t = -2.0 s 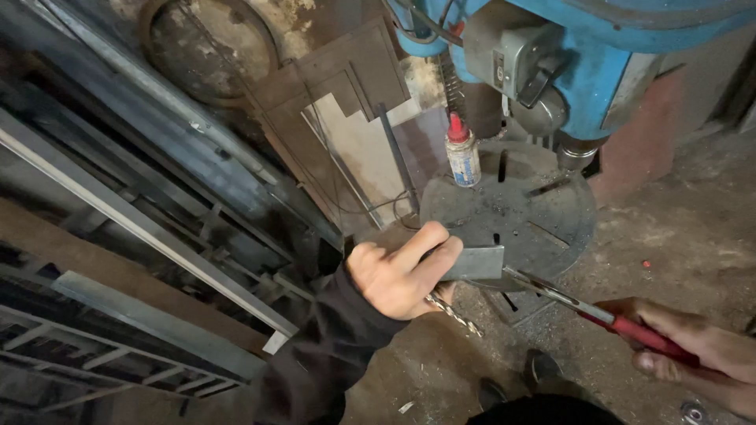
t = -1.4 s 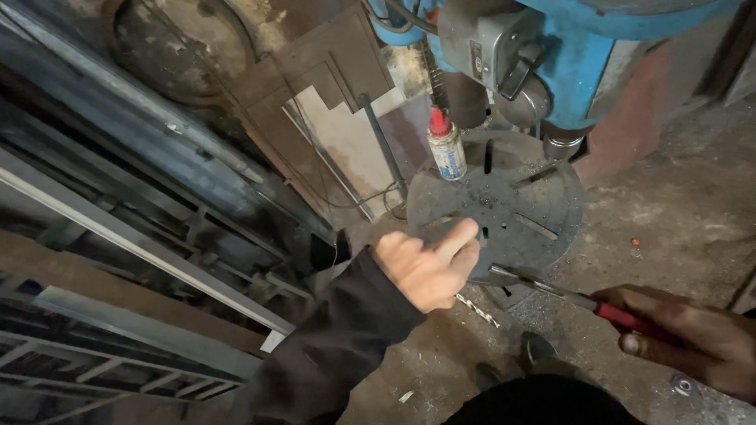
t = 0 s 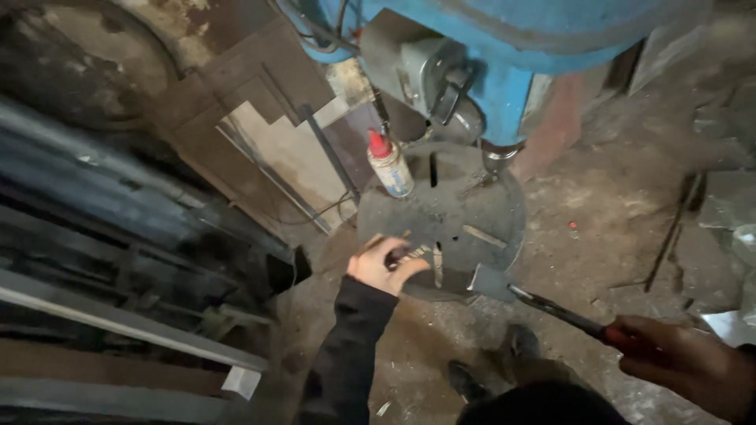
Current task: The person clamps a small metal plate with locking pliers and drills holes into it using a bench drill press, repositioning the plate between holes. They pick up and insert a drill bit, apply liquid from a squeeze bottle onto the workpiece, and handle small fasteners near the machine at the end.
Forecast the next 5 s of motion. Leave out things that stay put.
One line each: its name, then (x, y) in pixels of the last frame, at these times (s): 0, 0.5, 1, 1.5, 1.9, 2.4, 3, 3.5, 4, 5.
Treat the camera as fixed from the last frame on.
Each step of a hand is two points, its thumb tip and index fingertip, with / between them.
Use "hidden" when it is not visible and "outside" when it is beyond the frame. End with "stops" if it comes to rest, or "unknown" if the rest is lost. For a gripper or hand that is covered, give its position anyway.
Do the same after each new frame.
small gray metal plate: (490, 283) (512, 252) (509, 291) (420, 400) (407, 315) (383, 264) (424, 326) (399, 364) (399, 367) (427, 359)
red-handled pliers: (597, 331) (615, 297) (597, 341) (509, 397) (518, 358) (554, 362) (537, 331) (481, 313) (479, 301) (493, 314)
silver twist drill bit: (409, 256) (422, 291) (422, 291) (422, 291) (422, 291) (402, 263) (391, 270) stops
left hand: (426, 263)/(406, 251) (479, 284)/(448, 261) (566, 336)/(559, 300) (436, 414)/(441, 391) (397, 319)/(389, 310) (399, 280)/(397, 273) (460, 320)/(452, 324) (444, 341)/(424, 374) (440, 354)/(427, 372) (485, 334)/(464, 365)
right hand: (637, 374)/(622, 328) (670, 331)/(642, 288) (652, 371)/(615, 345) outside/(520, 400) (555, 395)/(531, 387) (581, 406)/(565, 378) (571, 368)/(542, 364) (539, 332)/(499, 313) (542, 316)/(510, 312) (521, 341)/(501, 324)

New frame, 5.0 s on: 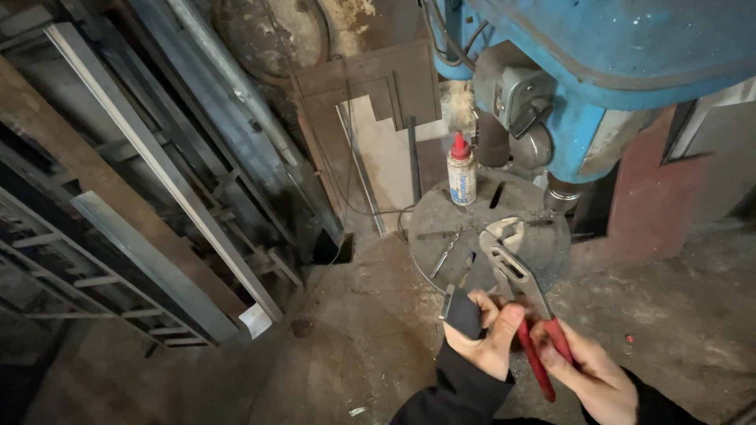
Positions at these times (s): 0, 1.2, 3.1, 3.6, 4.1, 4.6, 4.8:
small gray metal plate: (462, 312) (438, 266) (616, 288) (628, 265) (608, 252) (582, 254) (643, 235)
red-handled pliers: (529, 311) (549, 354) outside outside (730, 250) (688, 258) (707, 253)
left hand: (520, 308)/(491, 329) (436, 274)/(474, 290) (580, 275)/(618, 284) (590, 144)/(571, 99) (504, 134)/(510, 121) outside outside
right hand: (545, 354)/(530, 335) (586, 393)/(562, 382) outside outside outside (737, 287)/(750, 287) outside/(750, 280)

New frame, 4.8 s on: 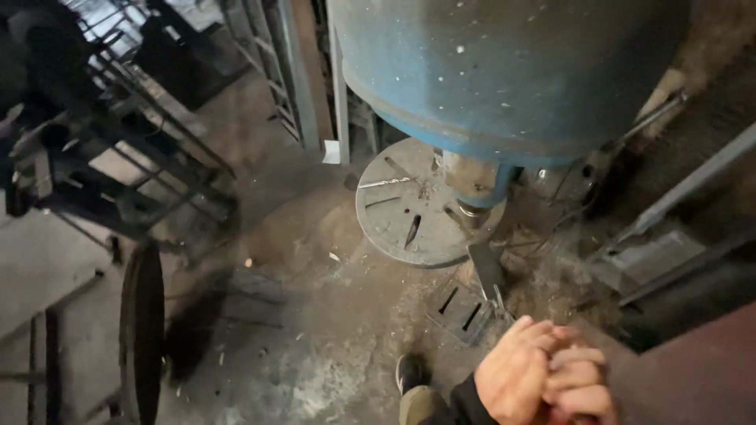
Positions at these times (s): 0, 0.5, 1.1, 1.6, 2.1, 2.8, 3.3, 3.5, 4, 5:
small gray metal plate: (488, 270) (486, 248) (490, 241) (482, 244) (484, 246) (506, 233) (508, 237) (511, 237) stops
red-handled pliers: (520, 331) (513, 354) (506, 338) (503, 332) (524, 328) (539, 318) stops
drill press feed handle: (644, 123) (644, 123) (644, 123) (644, 123) (644, 123) (644, 123) (627, 151) (607, 154) (593, 154) (581, 142)
left hand: (556, 356)/(555, 337) (533, 330)/(528, 321) (533, 328)/(522, 330) (525, 333)/(520, 316) (549, 333)/(536, 315) (566, 311)/(557, 310) (569, 314)/(556, 313) (570, 315)/(560, 312) (570, 312)/(560, 312) (563, 312)/(556, 312)
right hand: (563, 413)/(557, 399) (472, 409)/(500, 357) (523, 337)/(510, 305) (469, 260)/(458, 275) (473, 252)/(463, 268) (665, 187)/(634, 177) (659, 160)/(624, 143) (610, 149)/(601, 144) (585, 151)/(591, 154) (585, 139)/(559, 133)

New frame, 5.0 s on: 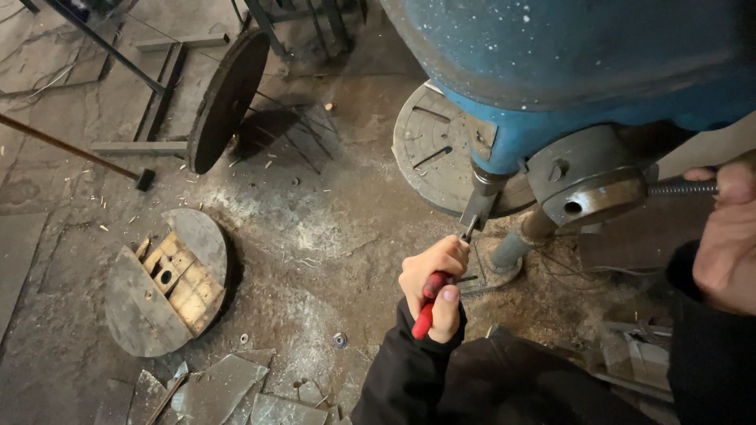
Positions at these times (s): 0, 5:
small gray metal plate: (480, 204) (460, 213)
left hand: (459, 286)/(462, 287) (439, 283)/(450, 287)

